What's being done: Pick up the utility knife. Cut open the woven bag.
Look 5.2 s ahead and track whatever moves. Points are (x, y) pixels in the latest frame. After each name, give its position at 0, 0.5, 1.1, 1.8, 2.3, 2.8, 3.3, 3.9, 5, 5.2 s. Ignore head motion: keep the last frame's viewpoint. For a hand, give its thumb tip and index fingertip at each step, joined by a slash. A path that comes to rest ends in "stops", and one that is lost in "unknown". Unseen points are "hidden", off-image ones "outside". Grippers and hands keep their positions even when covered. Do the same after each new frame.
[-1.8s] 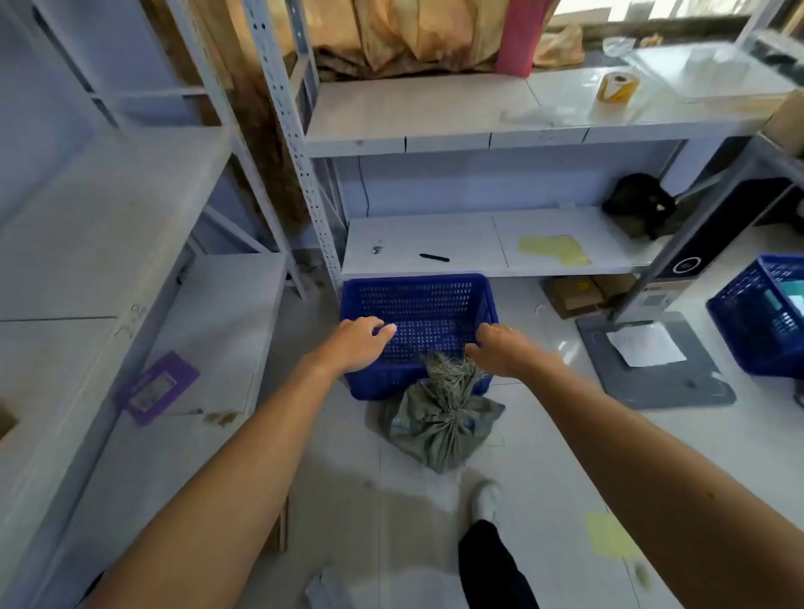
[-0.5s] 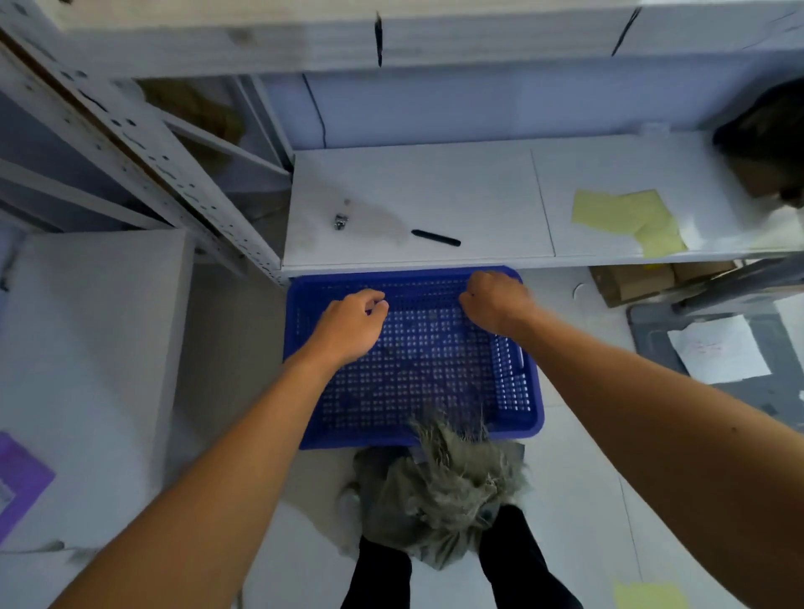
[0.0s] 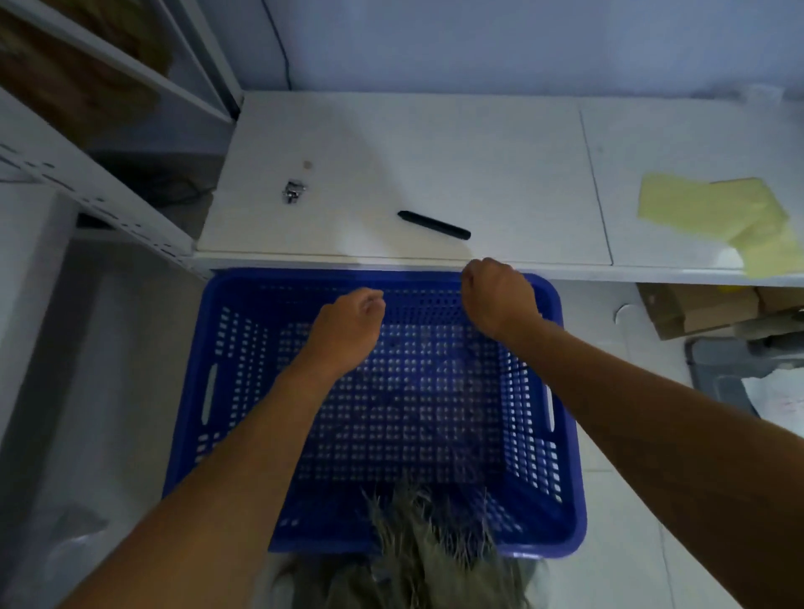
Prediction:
black utility knife: (435, 225) (434, 222) (422, 255) hidden hidden hidden hidden hidden outside outside
gray-green woven bag: (421, 565) (421, 565) (421, 565) (421, 565) (421, 565) (421, 565) (421, 565) (421, 565) (407, 605) outside
left hand: (380, 299)/(382, 290) (388, 283)/(391, 277) (367, 302)/(380, 310) unknown
right hand: (472, 276)/(471, 278) (447, 241)/(455, 231) (444, 277)/(457, 277) unknown

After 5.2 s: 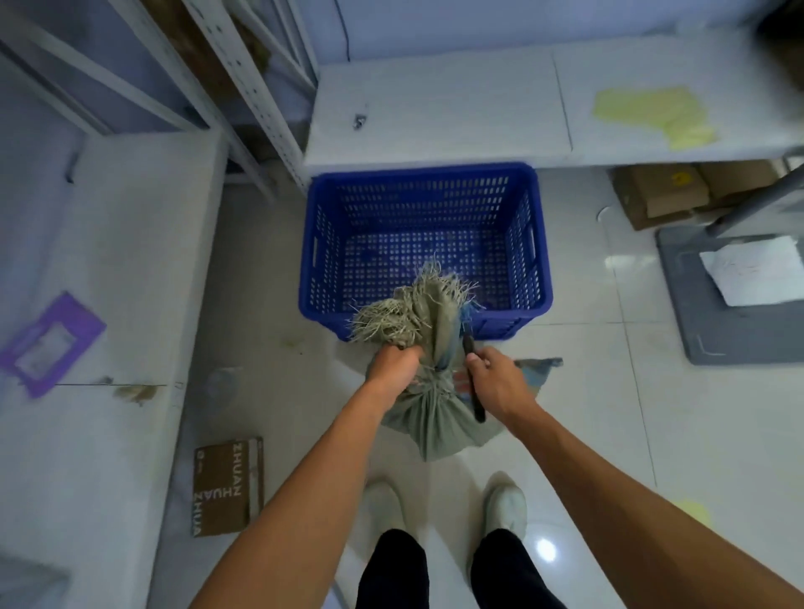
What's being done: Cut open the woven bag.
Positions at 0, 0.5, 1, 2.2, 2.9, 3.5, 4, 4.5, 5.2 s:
black utility knife: (474, 374) (495, 318) hidden hidden outside outside hidden hidden hidden
gray-green woven bag: (435, 383) (453, 392) (519, 322) (423, 382) (428, 382) (478, 378) (511, 460) (394, 313) (365, 356)
left hand: (425, 348)/(420, 352) (396, 230)/(398, 199) unknown
right hand: (470, 355)/(463, 367) (513, 248)/(477, 261) unknown

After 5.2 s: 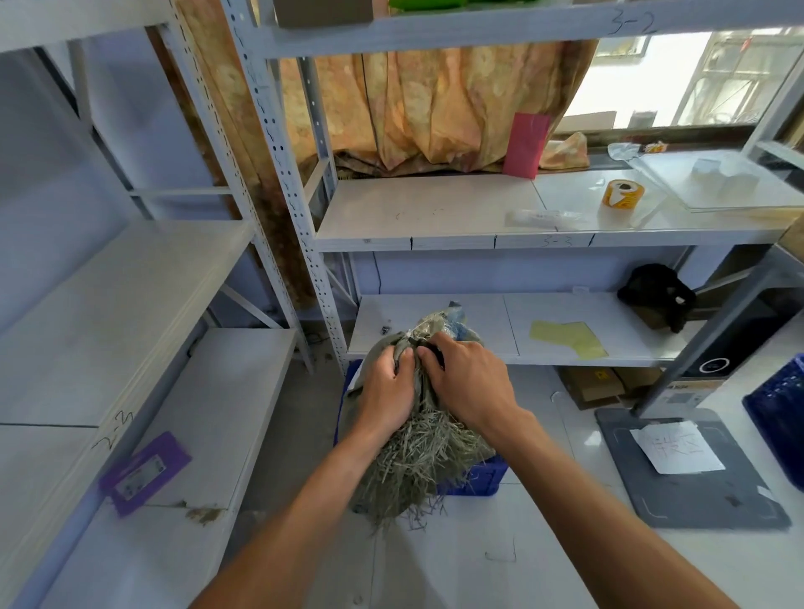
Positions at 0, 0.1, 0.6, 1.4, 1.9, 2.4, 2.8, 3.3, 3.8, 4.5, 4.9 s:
black utility knife: (435, 353) (433, 353) (425, 358) (405, 342) (400, 341) (396, 352) (396, 352) (399, 347) (407, 348) (422, 327) (417, 339)
gray-green woven bag: (421, 427) (420, 428) (415, 425) (401, 434) (390, 440) (398, 437) (393, 441) (403, 426) (407, 425) (404, 426) (398, 429)
left hand: (410, 343)/(410, 341) (409, 344)/(407, 343) (405, 353)/(403, 351) (390, 351)/(400, 366) (382, 350)/(388, 372) (382, 366)/(384, 390) (380, 364)/(385, 388) (379, 360)/(379, 383) (378, 361)/(383, 376) (372, 373)/(377, 392) (380, 358)/(382, 379)
right hand: (422, 342)/(431, 347) (421, 343)/(431, 348) (418, 348)/(428, 357) (410, 346)/(421, 357) (407, 346)/(416, 348) (404, 350)/(413, 359) (403, 353)/(413, 360) (393, 342)/(416, 345) (400, 344)/(425, 349) (424, 324)/(441, 335) (418, 339)/(428, 341)

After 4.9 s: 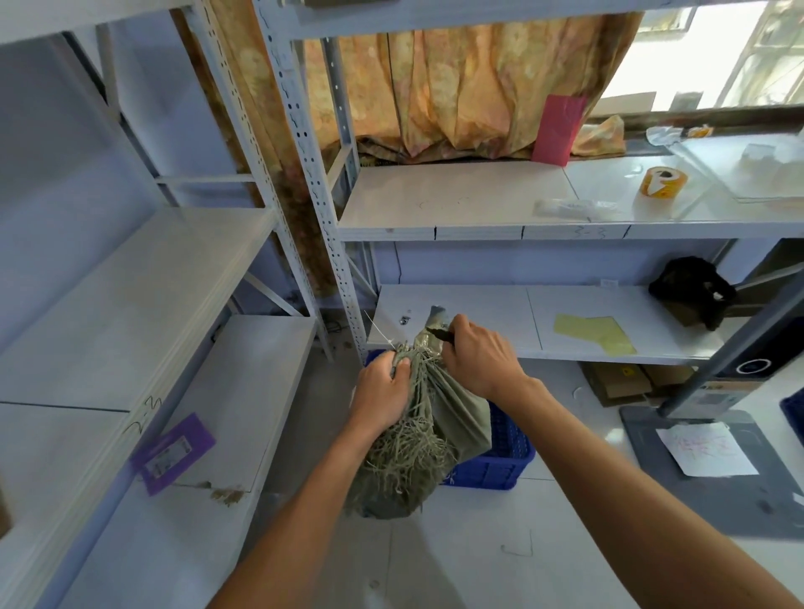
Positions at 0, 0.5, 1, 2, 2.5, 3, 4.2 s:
black utility knife: (443, 335) (440, 329) (446, 343) (430, 356) (473, 340) (454, 372) (440, 356)
gray-green woven bag: (423, 427) (435, 415) (437, 434) (437, 466) (429, 499) (434, 456) (441, 465)
left hand: (406, 354)/(407, 375) (415, 355)/(409, 342) (426, 362)/(410, 346) (420, 387)/(421, 369) (418, 388)/(414, 385) (422, 368)/(416, 363) (422, 385)/(428, 353)
right hand: (445, 335)/(455, 338) (453, 343)/(444, 346) (451, 374)/(452, 345) (423, 362)/(429, 374) (467, 345)/(469, 357) (447, 380)/(457, 393) (431, 368)/(432, 375)

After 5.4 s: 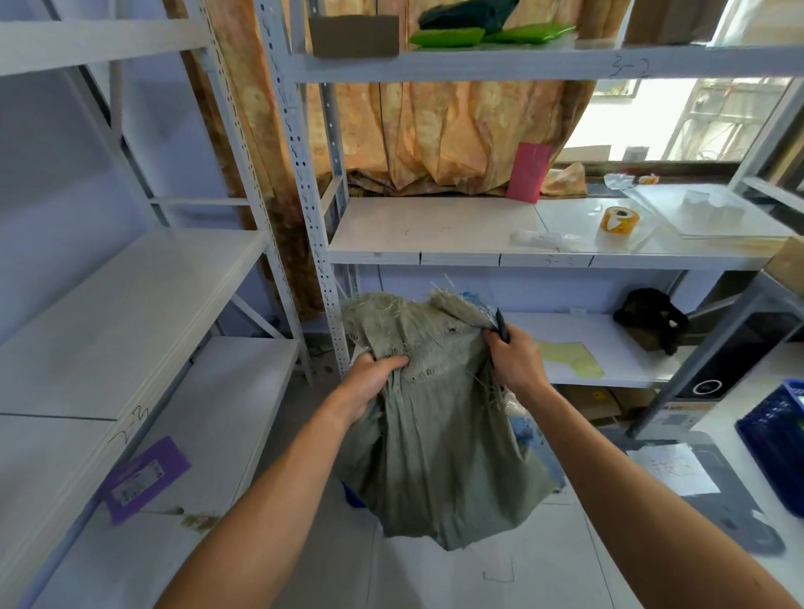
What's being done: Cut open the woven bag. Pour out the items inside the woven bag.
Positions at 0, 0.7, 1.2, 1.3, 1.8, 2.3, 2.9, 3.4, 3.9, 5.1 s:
black utility knife: (501, 326) (487, 325) (491, 318) (502, 317) (508, 310) (493, 284) (487, 259) (480, 265) (468, 273) (484, 296)
gray-green woven bag: (440, 427) (404, 420) (436, 412) (446, 410) (462, 367) (444, 337) (450, 311) (442, 325) (432, 331) (445, 314)
left hand: (413, 355)/(401, 356) (344, 371)/(348, 378) (353, 331)/(342, 333) (361, 324)/(349, 325) (374, 331)/(385, 330) (362, 317)/(371, 321) (341, 308)/(351, 330) (449, 278)/(433, 263) (449, 261)/(440, 261) (443, 216)/(450, 220)
right hand: (491, 331)/(486, 345) (476, 333)/(466, 332) (471, 323)/(482, 321) (487, 324)/(488, 320) (494, 307)/(500, 323) (477, 281)/(486, 294) (472, 258)/(483, 264) (466, 265)/(474, 272) (455, 272)/(458, 280) (480, 304)/(480, 297)

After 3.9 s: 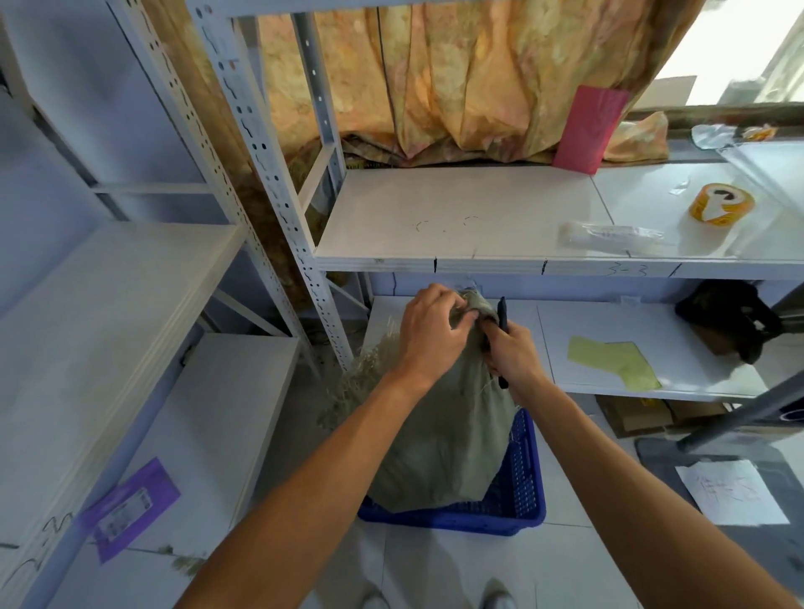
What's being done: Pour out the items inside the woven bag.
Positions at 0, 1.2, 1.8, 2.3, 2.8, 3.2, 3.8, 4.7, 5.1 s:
black utility knife: (502, 326) (524, 345) (536, 373) (527, 364) (510, 397) (492, 396) (469, 401) (521, 402) (501, 389)
gray-green woven bag: (446, 421) (466, 392) (438, 395) (487, 424) (465, 438) (455, 433) (457, 448) (460, 429) (452, 430)
left hand: (473, 310)/(461, 308) (465, 251)/(477, 258) (380, 243)/(390, 241) (345, 369)/(341, 369) (368, 404)/(366, 415) (367, 403)/(364, 412) (453, 418)/(454, 407) (450, 390)/(446, 398) (404, 394)/(405, 403)
right hand: (483, 321)/(487, 338) (518, 360)/(517, 343) (541, 383)/(535, 379) (532, 370)/(530, 364) (523, 398)/(519, 392) (510, 402)/(505, 394) (468, 402)/(470, 405) (496, 407)/(510, 385) (497, 393)/(496, 394)

